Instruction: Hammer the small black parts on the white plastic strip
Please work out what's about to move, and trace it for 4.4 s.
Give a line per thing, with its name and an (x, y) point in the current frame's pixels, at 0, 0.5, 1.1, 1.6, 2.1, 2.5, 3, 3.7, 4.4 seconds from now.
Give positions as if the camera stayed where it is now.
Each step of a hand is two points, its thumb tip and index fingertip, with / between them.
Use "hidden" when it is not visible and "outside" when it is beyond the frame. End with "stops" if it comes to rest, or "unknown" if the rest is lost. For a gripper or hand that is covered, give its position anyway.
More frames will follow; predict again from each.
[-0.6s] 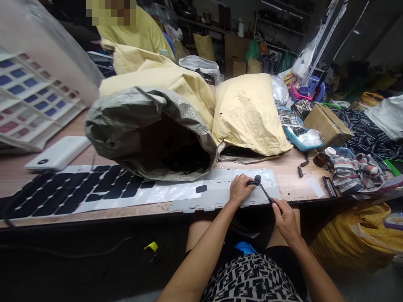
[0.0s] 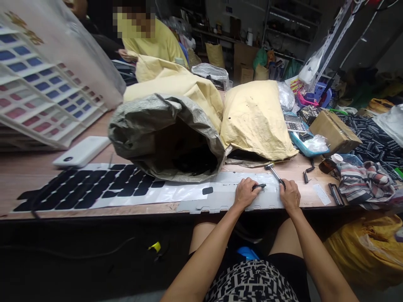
small metal hammer with black grip: (276, 175) (275, 176) (275, 175) (275, 175) (276, 176) (275, 176) (279, 185) (273, 198) (276, 177)
small black plastic part: (259, 186) (273, 230) hidden hidden hidden hidden hidden hidden hidden
small black plastic part: hidden hidden hidden hidden (241, 181) (257, 187) stops
left hand: (259, 187)/(258, 187) (270, 229)/(270, 226) (246, 199)/(245, 205) (206, 174)/(200, 170) (239, 182)/(237, 180) (257, 189)/(257, 186) stops
right hand: (283, 185)/(282, 181) (281, 185)/(282, 181) (281, 185)/(282, 180) (282, 185)/(282, 181) (281, 185)/(282, 181) (281, 185)/(282, 181) (287, 195)/(283, 191) (281, 211)/(276, 204) (283, 186)/(283, 182)

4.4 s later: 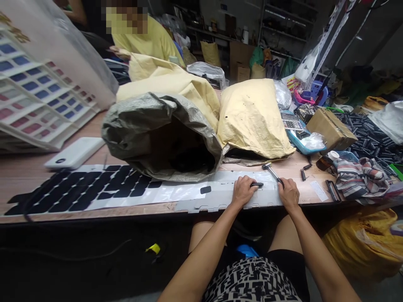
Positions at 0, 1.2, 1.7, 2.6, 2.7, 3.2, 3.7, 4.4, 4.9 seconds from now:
small metal hammer with black grip: (274, 174) (272, 173) (273, 173) (272, 175) (276, 174) (271, 196) (267, 196) (275, 174) (274, 174)
small black plastic part: hidden hidden hidden (257, 185) (257, 185) (256, 184) (254, 183) (260, 181) (261, 224)
left hand: (257, 185)/(257, 184) (254, 212)/(251, 219) (195, 172)/(194, 168) (255, 188)/(255, 184) (256, 187)/(256, 184) (256, 186)/(257, 183) (256, 186)/(257, 184) (255, 181)/(255, 184) (260, 225)/(258, 229)
right hand: (281, 183)/(280, 179) (279, 182)/(280, 178) (278, 182)/(279, 178) (279, 182)/(279, 178) (281, 183)/(280, 179) (278, 206)/(274, 200) (274, 205)/(270, 200) (280, 182)/(281, 178) (280, 182)/(281, 179)

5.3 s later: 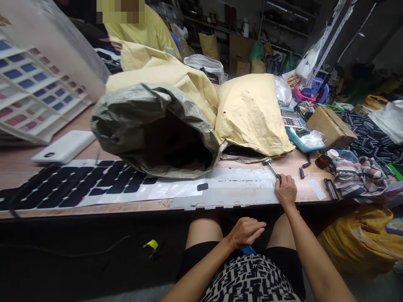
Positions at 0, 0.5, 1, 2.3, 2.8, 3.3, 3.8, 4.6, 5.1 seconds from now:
small metal hammer with black grip: (274, 171) (274, 171) (274, 171) (276, 177) (269, 194) (268, 184) (273, 171) stops
small black plastic part: hidden hidden (197, 163) (253, 181) (253, 181) (253, 181) (256, 180) hidden hidden
left hand: (260, 227)/(265, 222) (209, 160)/(203, 165) (201, 162)/(200, 162) (252, 183)/(254, 180) (252, 183)/(254, 180) (252, 183)/(254, 180) (252, 179)/(253, 181) (262, 227)/(262, 223) (181, 158)/(178, 158)
right hand: (279, 180)/(280, 176) (279, 180)/(280, 176) (279, 180)/(280, 176) (282, 188)/(279, 183) (275, 204)/(272, 199) (276, 195)/(274, 190) (280, 179)/(280, 175) stops

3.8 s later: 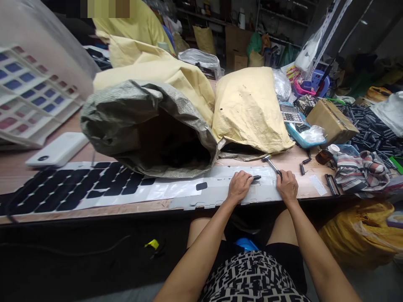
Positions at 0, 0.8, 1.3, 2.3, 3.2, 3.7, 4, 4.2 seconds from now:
small metal hammer with black grip: (273, 168) (273, 168) (274, 168) (273, 169) (270, 189) (263, 192) (271, 177) (276, 168)
left hand: (252, 177)/(253, 179) (264, 225)/(263, 220) (179, 158)/(176, 158) (252, 183)/(253, 181) stops
right hand: (280, 176)/(280, 172) (280, 176)/(280, 172) (279, 176)/(280, 172) (279, 176)/(280, 173) (279, 199)/(274, 195) (272, 201)/(268, 196) (279, 188)/(278, 183) (282, 176)/(282, 172)

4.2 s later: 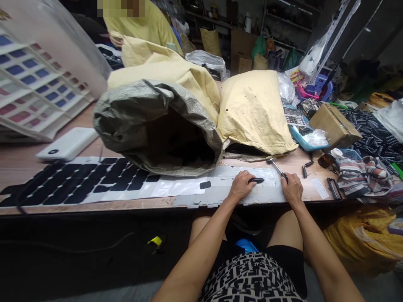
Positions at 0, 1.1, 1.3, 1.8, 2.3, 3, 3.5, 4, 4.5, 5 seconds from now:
small metal hammer with black grip: (278, 170) (277, 169) (277, 170) (277, 168) (277, 169) (276, 169) (277, 184) (271, 192) (277, 178) (277, 170)
small black plastic part: (256, 180) (265, 224) hidden hidden hidden hidden hidden hidden hidden hidden
small black plastic part: hidden hidden hidden hidden (193, 163) (256, 182) stops
left hand: (255, 181)/(256, 179) (262, 224)/(264, 223) (258, 223)/(256, 225) (200, 162)/(198, 160) (201, 165)/(195, 163) (255, 184)/(254, 181) stops
right hand: (284, 178)/(284, 174) (282, 178)/(283, 174) (282, 178)/(283, 174) (283, 177)/(284, 174) (282, 178)/(283, 174) (282, 177)/(283, 174) (285, 196)/(281, 192) (278, 204)/(274, 199) (283, 187)/(282, 183) (283, 179)/(284, 176)

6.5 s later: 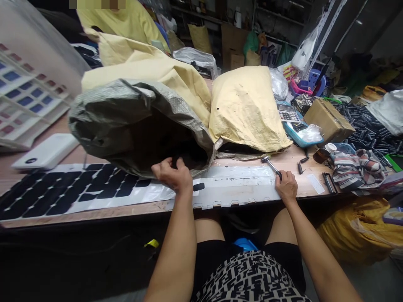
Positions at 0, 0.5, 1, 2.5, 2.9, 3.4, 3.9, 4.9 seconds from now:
small metal hammer with black grip: (273, 168) (273, 169) (273, 168) (268, 176) (273, 164) stops
small black plastic part: (174, 162) (251, 178) (253, 179) (253, 179) (254, 179) (255, 177) hidden hidden
left hand: (184, 161)/(179, 158) (250, 181)/(250, 177) (251, 181)/(251, 178) (251, 181)/(252, 178) (251, 179)/(252, 177) (250, 181)/(253, 182) (258, 222)/(259, 220) (205, 162)/(200, 160)
right hand: (279, 176)/(280, 173) (279, 176)/(280, 173) (279, 177)/(280, 173) (276, 188)/(275, 183) (280, 173)/(280, 170) stops

